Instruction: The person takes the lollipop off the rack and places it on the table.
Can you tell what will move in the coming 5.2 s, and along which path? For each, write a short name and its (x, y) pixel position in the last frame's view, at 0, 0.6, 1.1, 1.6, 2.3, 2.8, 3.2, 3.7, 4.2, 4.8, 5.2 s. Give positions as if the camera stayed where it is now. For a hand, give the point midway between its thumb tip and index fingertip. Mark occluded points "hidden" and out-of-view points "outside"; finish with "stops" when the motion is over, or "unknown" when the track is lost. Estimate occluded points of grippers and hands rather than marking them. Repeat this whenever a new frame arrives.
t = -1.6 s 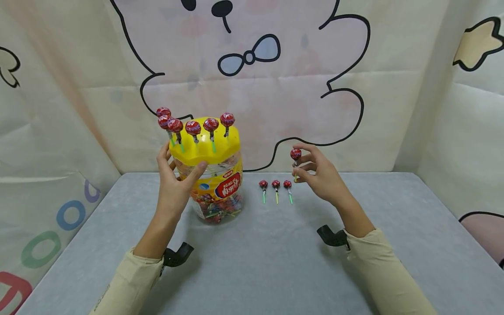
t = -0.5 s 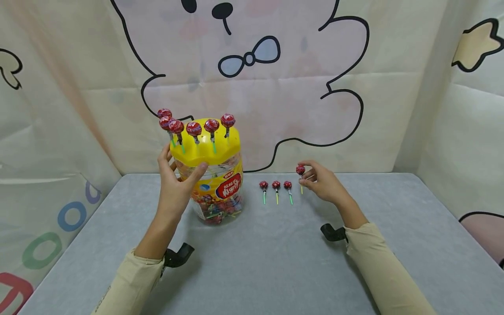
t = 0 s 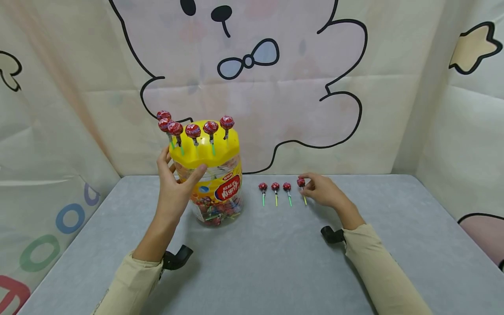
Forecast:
red lollipop with yellow stick: (227, 126) (227, 126) (227, 126) (227, 126) (227, 126) (227, 126) (227, 126) (227, 126) (227, 126) (227, 116) (226, 114)
left hand: (189, 154) (189, 154) (189, 154) (178, 152) (183, 152) stops
right hand: (304, 185) (304, 189) (305, 189) (280, 170) (242, 164) (240, 165) (240, 164) (238, 162) (238, 151) (233, 120) (232, 118)

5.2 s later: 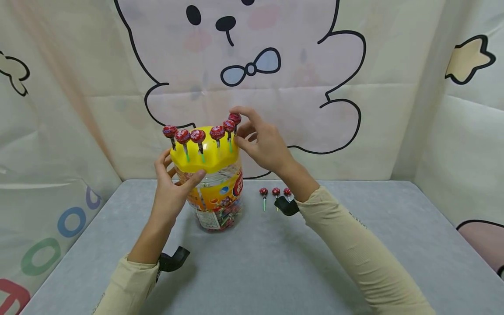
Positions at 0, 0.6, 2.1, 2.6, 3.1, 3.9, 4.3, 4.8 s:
red lollipop with yellow stick: (235, 121) (250, 120) (302, 168) (307, 168) (313, 169) (313, 189) (314, 192) (314, 193)
right hand: (236, 124) (251, 121) (303, 167) (308, 168) (315, 169) (317, 190) stops

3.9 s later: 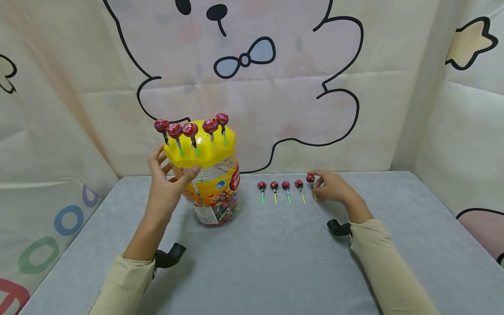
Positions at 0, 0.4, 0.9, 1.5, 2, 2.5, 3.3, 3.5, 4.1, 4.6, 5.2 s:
red lollipop with green stick: (223, 123) (223, 123) (223, 123) (223, 123) (223, 123) (223, 123) (223, 123) (223, 123) (217, 112) (222, 112) (237, 105)
right hand: (316, 183) (317, 185) (318, 186) (272, 168) (236, 168) (233, 165) (229, 164) (230, 158) (222, 117) (224, 114) (238, 104)

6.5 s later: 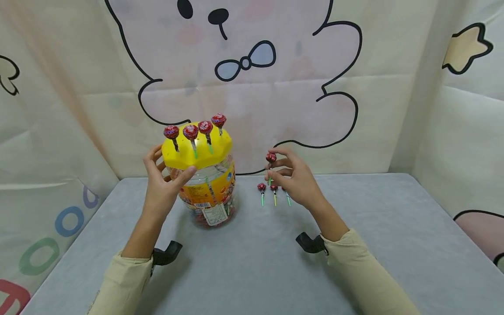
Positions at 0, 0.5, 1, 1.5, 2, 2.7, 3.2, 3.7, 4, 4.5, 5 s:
red lollipop with green stick: (271, 162) (267, 175) (267, 190) (266, 203) (266, 207) stops
right hand: (271, 162) (268, 178) (268, 192) (268, 204) (268, 210) (270, 209) (246, 170) (232, 163) (232, 160) (231, 155) (228, 124)

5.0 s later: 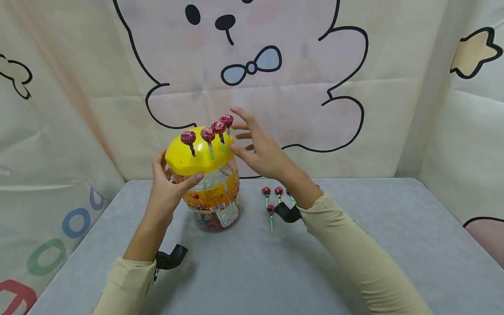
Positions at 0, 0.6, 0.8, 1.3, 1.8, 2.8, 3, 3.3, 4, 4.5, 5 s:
red lollipop with yellow stick: (227, 123) (226, 121) (229, 114) (252, 127) (279, 163) (285, 194) (285, 198) (285, 202) (286, 211) stops
right hand: (232, 128) (226, 123) (228, 115) (251, 127) (278, 164) (285, 197) (285, 200) (286, 205) (287, 212) (286, 213) (271, 191)

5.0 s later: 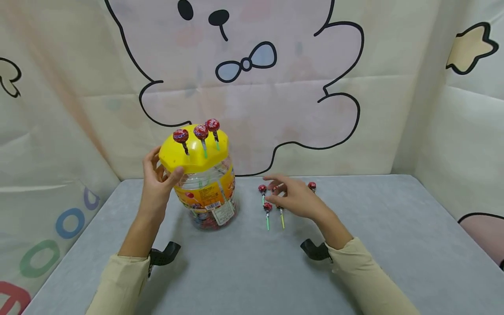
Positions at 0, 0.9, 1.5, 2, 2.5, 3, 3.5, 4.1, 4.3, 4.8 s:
red lollipop with green stick: (213, 129) (213, 129) (213, 129) (213, 129) (213, 129) (213, 129) (213, 129) (218, 123) (220, 119) (230, 121)
right hand: (266, 189) (229, 171) (231, 168) (231, 169) (231, 170) (234, 159) (220, 125) (219, 125) (221, 121) (231, 123)

